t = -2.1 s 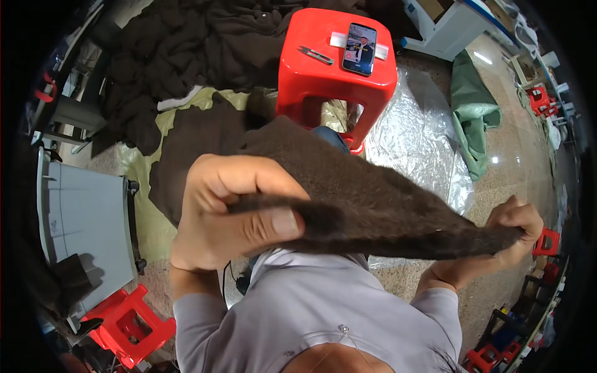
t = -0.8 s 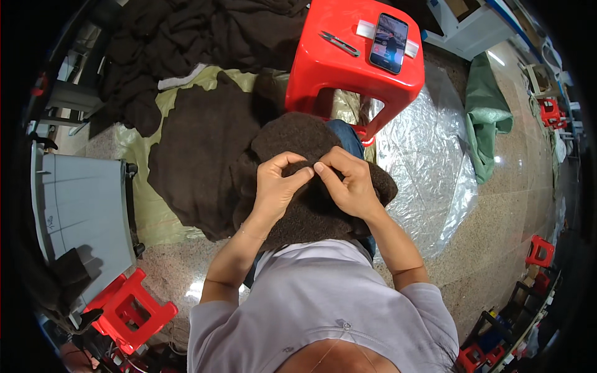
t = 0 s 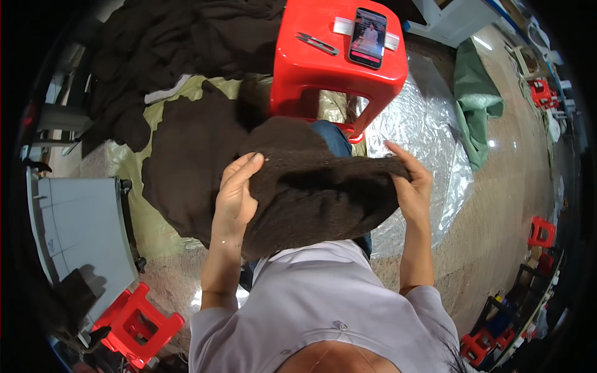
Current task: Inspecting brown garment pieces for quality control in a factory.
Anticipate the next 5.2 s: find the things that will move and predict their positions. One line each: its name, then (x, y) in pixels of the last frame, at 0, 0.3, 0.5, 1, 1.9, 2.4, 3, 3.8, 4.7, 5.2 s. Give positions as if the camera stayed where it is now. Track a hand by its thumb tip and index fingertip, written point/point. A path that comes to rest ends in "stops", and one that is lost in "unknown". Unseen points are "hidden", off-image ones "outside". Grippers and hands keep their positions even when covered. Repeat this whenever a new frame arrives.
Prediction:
left hand: (255, 157)/(267, 154) (277, 163)/(284, 158) (302, 174)/(306, 171) (303, 178)/(301, 169) (295, 180)/(294, 176) (295, 192)/(293, 188) (297, 196)/(290, 190) (301, 204)/(293, 197) (284, 178)/(287, 170) (263, 183)/(263, 181)
right hand: (391, 172)/(386, 149) (375, 184)/(376, 167) (323, 193)/(323, 191) (317, 186)/(313, 180) (309, 195)/(315, 189) (310, 209)/(316, 198) (314, 206)/(316, 194) (320, 209)/(315, 198) (348, 177)/(339, 162) (389, 169)/(382, 150)

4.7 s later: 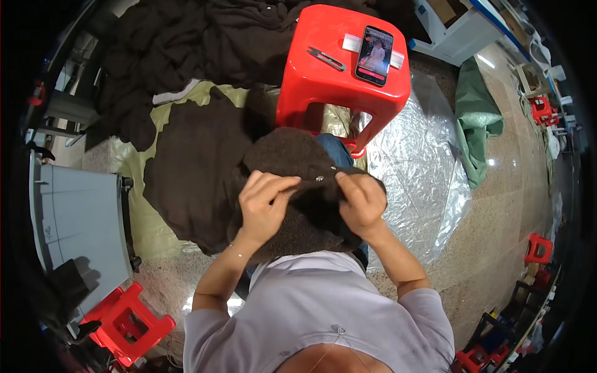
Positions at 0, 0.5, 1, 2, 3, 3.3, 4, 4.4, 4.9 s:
left hand: (288, 186)/(291, 178) (267, 190)/(267, 188) (305, 189)/(304, 186) (298, 186)/(299, 177) (301, 190)/(305, 184) (299, 186)/(301, 179) (285, 170)/(291, 171) (294, 183)/(295, 177) (295, 198)/(298, 191)
right hand: (350, 188)/(341, 173) (389, 183)/(382, 164) (327, 210)/(318, 202) (313, 214)/(300, 206) (329, 190)/(318, 180) (327, 190)/(317, 181) (317, 202)/(315, 196) (311, 193)/(304, 186) (315, 206)/(313, 198)

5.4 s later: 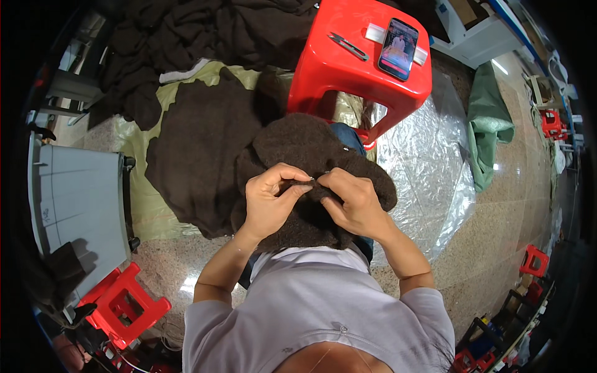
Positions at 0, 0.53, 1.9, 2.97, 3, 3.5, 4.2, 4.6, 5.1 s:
dark brown knit cardigan: (199, 151) (199, 151) (199, 151) (177, 172) (175, 185) (295, 204) (310, 192) (315, 190) (329, 191)
right hand: (327, 196)/(324, 185) (325, 186)/(326, 172) (331, 167)/(328, 155) (303, 204)/(296, 178) (296, 207)/(288, 178) (353, 200)/(352, 166) (374, 176)/(383, 163) (391, 172)/(382, 177) (434, 178)/(438, 176)

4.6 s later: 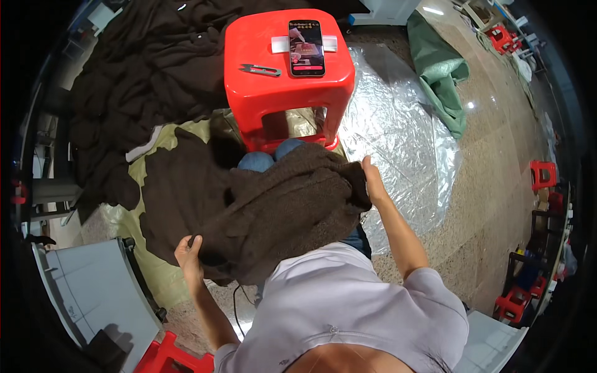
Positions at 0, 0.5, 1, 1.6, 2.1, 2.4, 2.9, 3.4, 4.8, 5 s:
dark brown knit cardigan: (280, 213) (287, 211) (269, 210) (280, 200) (278, 198) (277, 196) (276, 201) (277, 203) (285, 200) (284, 199)
left hand: (200, 237)/(198, 236) (186, 232)/(182, 228) (241, 221)/(237, 211) (260, 213)/(258, 206) (248, 199)/(248, 190) (250, 205)/(250, 199) (253, 216)/(259, 211) (263, 224)/(262, 218) (272, 208)/(277, 191) (272, 208)/(277, 191)
right hand: (355, 163)/(349, 171) (396, 150)/(399, 146) (325, 207)/(322, 199) (265, 240)/(260, 229) (263, 236)/(257, 229) (279, 233)/(268, 226) (273, 228)/(266, 221) (274, 229)/(274, 218) unknown

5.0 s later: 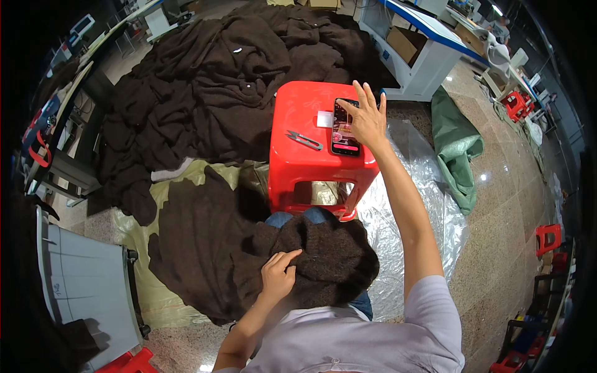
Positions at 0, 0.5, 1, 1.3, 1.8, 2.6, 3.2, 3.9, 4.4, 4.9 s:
dark brown knit cardigan: (308, 261) (310, 264) (309, 269) (312, 267) (297, 274) (293, 275) (295, 276) (295, 275) (303, 270) (304, 270)
left hand: (292, 266)/(299, 252) (292, 266)/(299, 252) (285, 258)/(290, 248) (280, 258)/(284, 252) (249, 255)/(254, 258) (283, 250)/(288, 254) (288, 267)/(290, 260) (290, 267)/(290, 260) (288, 263)/(288, 256) (285, 254)/(286, 248)
right hand: (358, 115)/(341, 99) (370, 138)/(357, 126) (316, 225)/(314, 199) (310, 265)/(311, 254) (368, 245)/(359, 235) (338, 271)/(327, 263) (304, 261)/(300, 258) (301, 263)/(296, 258) (300, 263)/(296, 258) (298, 258)/(294, 251)

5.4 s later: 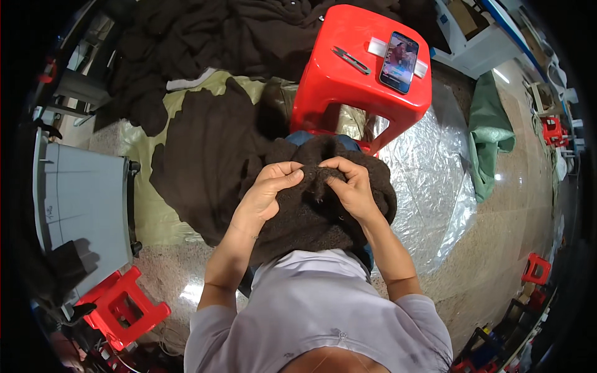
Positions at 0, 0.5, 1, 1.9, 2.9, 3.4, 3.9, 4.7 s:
dark brown knit cardigan: (312, 198) (316, 197) (321, 196) (329, 198) (327, 199) (326, 197) (320, 199) (336, 208)
left hand: (302, 174)/(308, 171) (300, 180)/(303, 172) (279, 173)/(283, 168) (312, 190)/(314, 183) (309, 190)/(310, 183) (311, 192)/(315, 185) (275, 182)/(276, 177) (336, 166)/(341, 167)
right hand: (324, 177)/(318, 169) (316, 191)/(310, 182) (352, 192)/(348, 179) (329, 204)/(326, 192) (324, 205)/(332, 198) (322, 202)/(330, 195) (376, 192)/(370, 180) (393, 219)/(388, 197)

